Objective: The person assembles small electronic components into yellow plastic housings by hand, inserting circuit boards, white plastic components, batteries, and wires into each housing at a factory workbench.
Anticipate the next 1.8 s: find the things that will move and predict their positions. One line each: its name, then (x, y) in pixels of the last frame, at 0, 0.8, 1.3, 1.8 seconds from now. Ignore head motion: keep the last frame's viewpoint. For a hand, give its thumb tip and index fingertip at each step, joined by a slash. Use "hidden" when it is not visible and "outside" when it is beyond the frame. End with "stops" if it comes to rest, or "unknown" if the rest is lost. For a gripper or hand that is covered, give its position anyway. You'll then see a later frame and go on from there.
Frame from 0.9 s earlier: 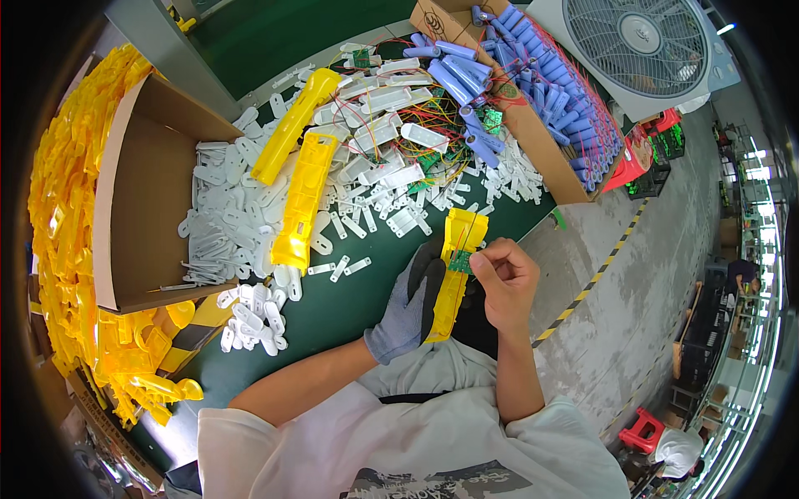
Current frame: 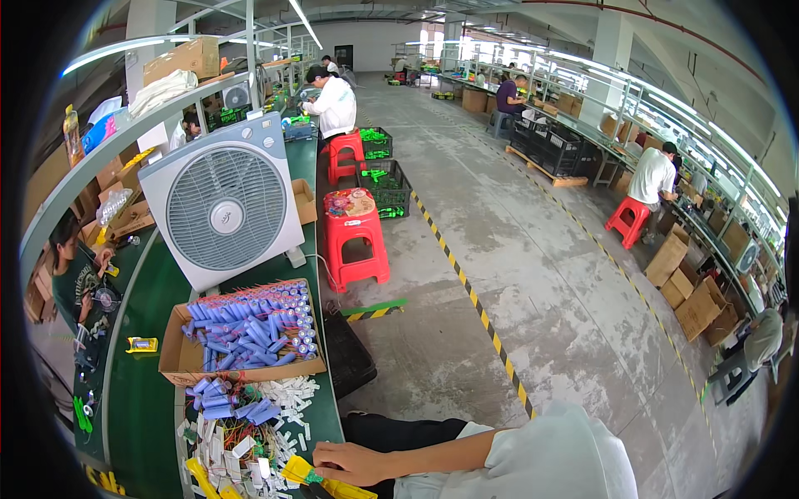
yellow plastic housing: (328, 484) (329, 493) (306, 490) hidden
small green circuit board with wires: (313, 478) (309, 491) (290, 489) hidden
left hand: outside/(322, 488) outside/(324, 498) outside (310, 472)/(295, 459)
right hand: (320, 470)/(325, 467) (314, 484)/(323, 483) (325, 485)/(316, 473) (307, 494)/(288, 486)

